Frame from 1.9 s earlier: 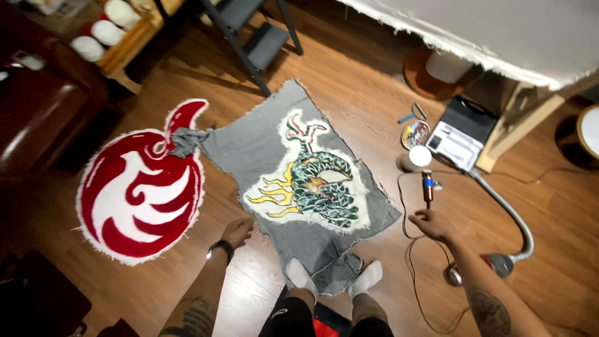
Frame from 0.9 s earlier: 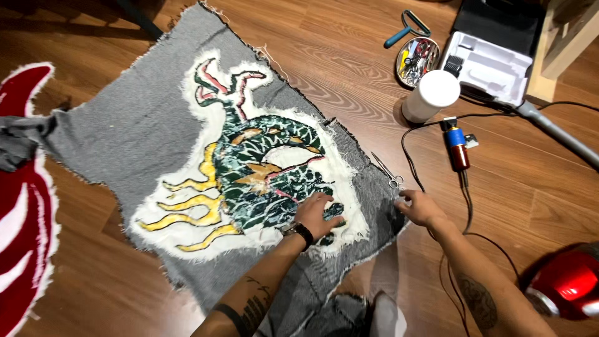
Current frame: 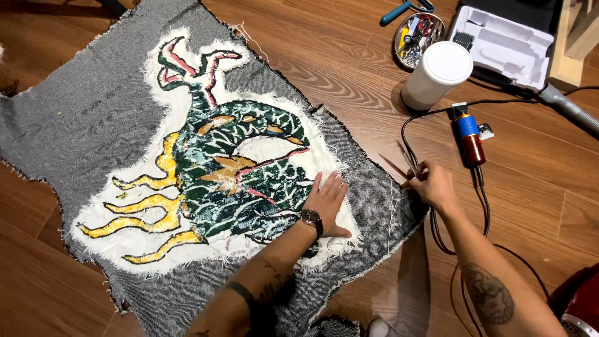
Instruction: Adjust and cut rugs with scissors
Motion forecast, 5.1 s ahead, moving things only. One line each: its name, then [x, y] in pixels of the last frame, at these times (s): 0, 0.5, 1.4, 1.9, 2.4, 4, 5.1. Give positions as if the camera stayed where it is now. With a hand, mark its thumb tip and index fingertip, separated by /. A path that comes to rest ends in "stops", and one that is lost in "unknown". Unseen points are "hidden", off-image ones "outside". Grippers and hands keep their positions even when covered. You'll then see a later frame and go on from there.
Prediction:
metal scissors: [407, 170] [359, 203] [354, 192] [343, 190] [339, 172] [153, 204] outside
left hand: [349, 240]/[343, 186] [341, 260]/[340, 246] [312, 211]/[303, 209] [171, 235]/[151, 234] outside outside outside
right hand: [408, 185]/[414, 179] [347, 216]/[355, 226] [344, 208]/[353, 210] [343, 195]/[342, 188] [347, 180]/[348, 170] [180, 220]/[198, 207] outside

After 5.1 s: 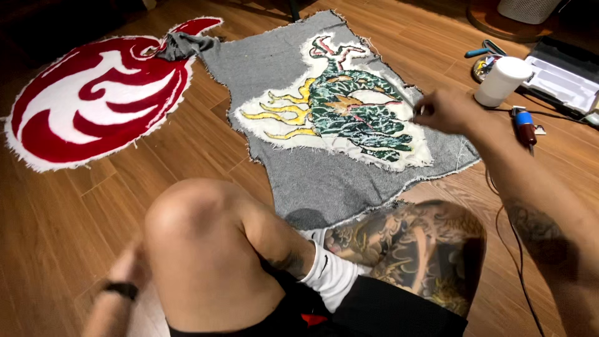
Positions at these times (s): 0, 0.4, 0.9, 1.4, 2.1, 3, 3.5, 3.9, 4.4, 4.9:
metal scissors: [405, 99] [418, 143] [393, 160] [389, 158] [388, 170] [394, 169] [394, 172] [396, 176] [401, 168] [395, 167]
left hand: [152, 237]/[156, 247] [289, 107]/[284, 109] [352, 158]/[352, 168] [357, 157]/[353, 163] [362, 159]/[350, 168] [368, 162]/[356, 170] [370, 163]/[359, 170] [369, 167]/[357, 173] [374, 168]/[364, 175] [373, 170]/[363, 174]
right hand: [410, 119]/[416, 114] [427, 155]/[424, 151] [403, 171]/[400, 170] [393, 166]/[397, 172] [393, 176]/[396, 186] [402, 172]/[408, 185] [400, 175]/[407, 185] [402, 181]/[408, 191] [409, 172]/[413, 182] [402, 171]/[407, 180]

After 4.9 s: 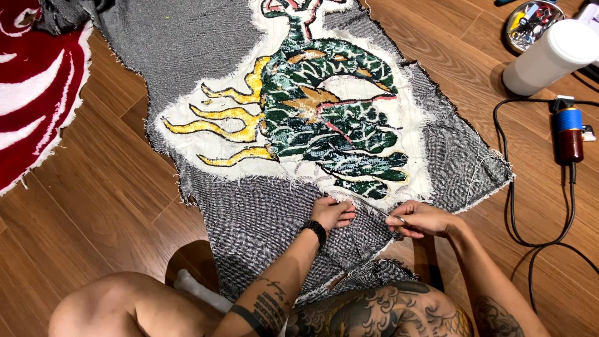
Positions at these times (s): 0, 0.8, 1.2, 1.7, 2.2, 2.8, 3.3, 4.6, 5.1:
metal scissors: [378, 210] [384, 216] [383, 216] [380, 214] [377, 214] [377, 214] [379, 215] [365, 206] [348, 199]
left hand: [349, 202]/[337, 202] [348, 196]/[339, 203] [347, 202]/[340, 202] [347, 203]/[337, 201] [347, 203]/[341, 201] [347, 202]/[338, 202] [347, 202]/[341, 202] [296, 177]/[297, 183] [316, 172]/[302, 183]
right hand: [388, 219]/[394, 230] [395, 225]/[401, 239] [394, 226]/[399, 240] [388, 224]/[393, 237] [387, 224]/[391, 237] [387, 225]/[391, 237] [390, 224]/[393, 239] [369, 213]/[375, 226] [353, 208]/[360, 225]

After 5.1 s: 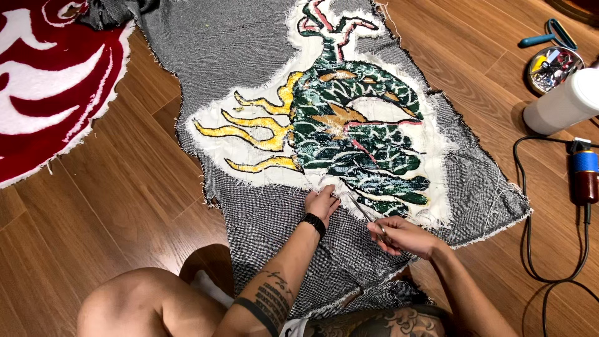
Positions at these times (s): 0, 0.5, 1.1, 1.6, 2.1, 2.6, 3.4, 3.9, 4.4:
metal scissors: [366, 214] [367, 214] [370, 214] [370, 211] [371, 212] [372, 211] [375, 208] [365, 201] [355, 224]
left hand: [335, 185]/[317, 194] [337, 181]/[319, 191] [326, 180]/[314, 191] [329, 178]/[329, 194] [324, 182]/[320, 191] [327, 178]/[323, 191] [319, 179]/[320, 188] [314, 177]/[310, 186] [294, 189]/[298, 190]
right hand: [370, 224]/[375, 241] [370, 224]/[376, 241] [373, 222]/[378, 239] [374, 221]/[379, 239] [376, 220]/[380, 237] [376, 220]/[379, 237] [371, 226]/[374, 227] [363, 228]/[371, 221] [365, 243]/[363, 244]

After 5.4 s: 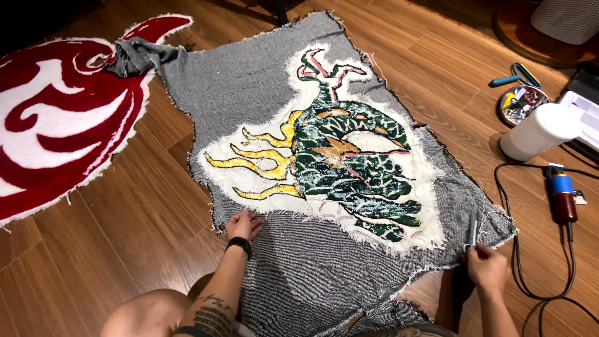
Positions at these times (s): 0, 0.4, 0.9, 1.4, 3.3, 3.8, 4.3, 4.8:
green and yellow dragon rug: [339, 154] [339, 154] [339, 154] [339, 153] outside [352, 58] [356, 131] [322, 119]
left hand: [246, 211]/[248, 213] [240, 211]/[235, 215] [235, 211]/[227, 210] [231, 196]/[230, 198] outside unknown
right hand: [467, 248]/[475, 245] [480, 251]/[482, 248] [474, 247]/[481, 245] [443, 238]/[450, 233] unknown

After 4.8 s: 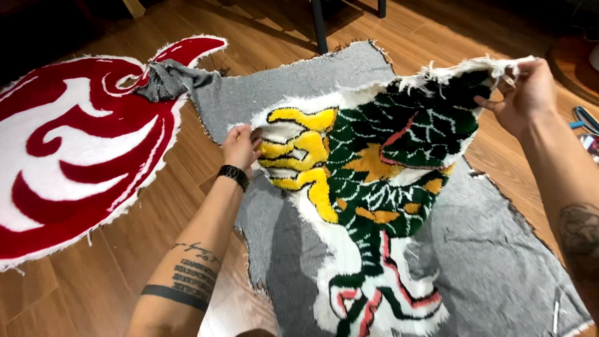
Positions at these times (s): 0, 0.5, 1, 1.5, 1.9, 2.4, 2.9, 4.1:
grey backing cloth: [374, 197] [374, 197] [368, 185] [374, 193] [370, 188] [360, 182] stops
left hand: [248, 126]/[251, 132] [263, 156]/[262, 156] [289, 250]/[277, 211] [306, 271]/[288, 232] [283, 223]/[271, 218] [247, 176]/[242, 178] [254, 160]/[252, 160] [222, 188]/[229, 182]
right hand: [517, 67]/[521, 72] [449, 110]/[458, 118] [451, 299]/[481, 280] [484, 281]/[507, 251] [491, 270]/[503, 244] [296, 229]/[294, 225] [288, 209]/[295, 202] [270, 236]/[271, 234]

